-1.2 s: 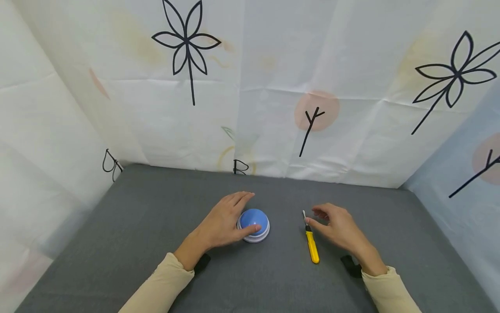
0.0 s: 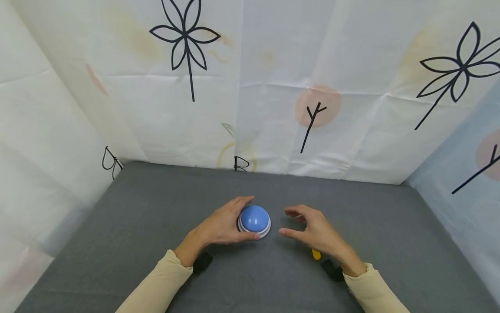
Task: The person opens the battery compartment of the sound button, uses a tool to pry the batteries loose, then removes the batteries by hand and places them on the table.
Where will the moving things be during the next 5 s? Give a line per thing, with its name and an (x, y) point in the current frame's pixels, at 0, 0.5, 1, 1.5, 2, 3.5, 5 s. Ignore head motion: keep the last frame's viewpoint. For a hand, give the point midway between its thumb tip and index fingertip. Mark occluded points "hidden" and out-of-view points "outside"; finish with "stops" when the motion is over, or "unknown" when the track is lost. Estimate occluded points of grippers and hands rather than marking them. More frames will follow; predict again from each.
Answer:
right hand: (281, 222) (263, 223) (261, 224) (260, 222) (263, 217) (266, 210) (262, 213)

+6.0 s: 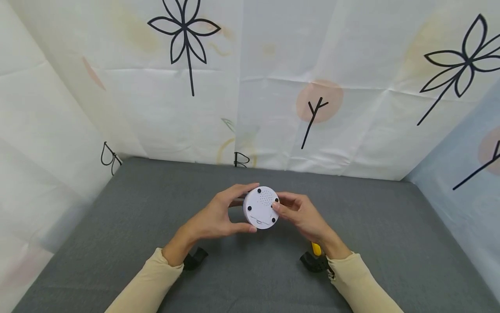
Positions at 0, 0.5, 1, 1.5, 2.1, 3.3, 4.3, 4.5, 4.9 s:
blue and white sound button: (261, 208) (257, 211) (257, 218) stops
white battery cover: (258, 219) (255, 221) (257, 225) (258, 225) (257, 225) (256, 226) (254, 221) (255, 219) (267, 209)
left hand: (256, 208) (251, 215) (251, 222) stops
right hand: (268, 204) (263, 215) (264, 221) (266, 220) (269, 218) (261, 230) (262, 227) (262, 224) (266, 216)

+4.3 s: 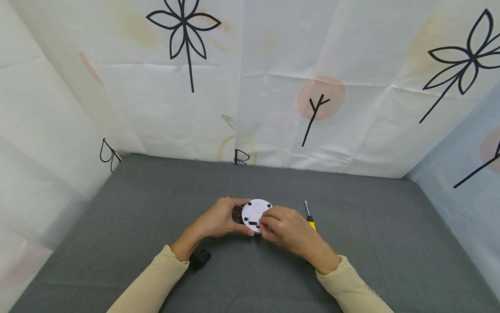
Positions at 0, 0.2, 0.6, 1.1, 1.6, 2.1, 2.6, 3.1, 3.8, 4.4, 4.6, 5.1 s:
white battery cover: (255, 219) (255, 217) (268, 207) (283, 197) (287, 205) (281, 201) (273, 200) stops
right hand: (262, 225) (263, 222) (267, 214) (289, 200) (292, 204) (286, 200) (279, 199) (281, 197) (267, 221) (265, 223) (265, 222) (281, 210)

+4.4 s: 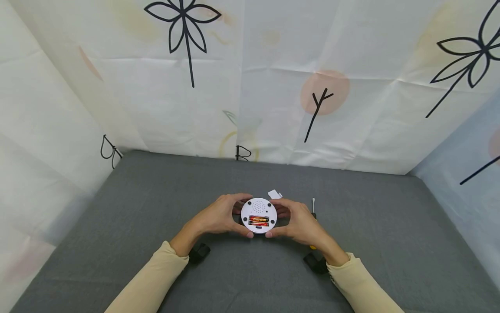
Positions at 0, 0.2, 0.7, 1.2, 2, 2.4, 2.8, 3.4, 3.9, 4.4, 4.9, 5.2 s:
yellow-handled screwdriver: (314, 213) (314, 213) (314, 213) (314, 213) (311, 224) (311, 216) (312, 198) (309, 201) (302, 211) (301, 210) (299, 214) (298, 215)
right hand: (267, 220) (267, 220) (283, 208) (309, 220) (310, 236) (314, 225) (317, 208) (316, 205) (310, 214) (308, 212) (304, 217) (303, 219)

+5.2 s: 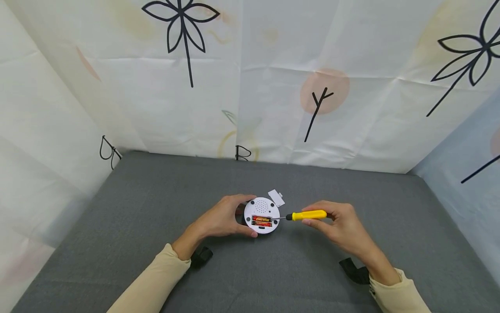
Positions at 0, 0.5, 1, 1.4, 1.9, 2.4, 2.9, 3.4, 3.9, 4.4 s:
yellow-handled screwdriver: (298, 216) (299, 217) (298, 221) (296, 222) (296, 221) (294, 225) (300, 218) (299, 217) (300, 213) (301, 213)
right hand: (303, 219) (303, 221) (302, 226) (298, 228) (296, 226) (293, 231) (303, 221) (304, 219) (306, 215) (308, 214)

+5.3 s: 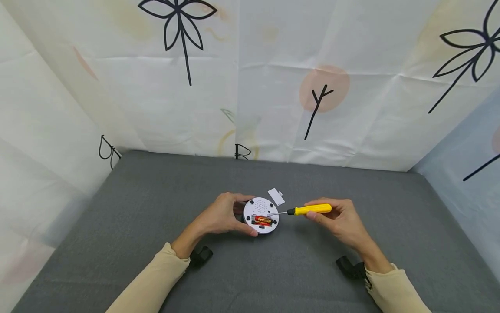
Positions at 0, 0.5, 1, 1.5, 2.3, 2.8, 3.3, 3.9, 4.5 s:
yellow-handled screwdriver: (300, 210) (288, 217) (287, 220) (284, 226) (283, 229) (289, 227) (295, 222) (293, 223) (282, 228)
red and black battery: (264, 219) (267, 222) (268, 223) (269, 221) (272, 220) (274, 216) (282, 213) hidden hidden
right hand: (306, 212) (293, 221) (290, 225) (285, 231) (282, 236) (286, 234) (294, 228) (292, 229) (283, 233)

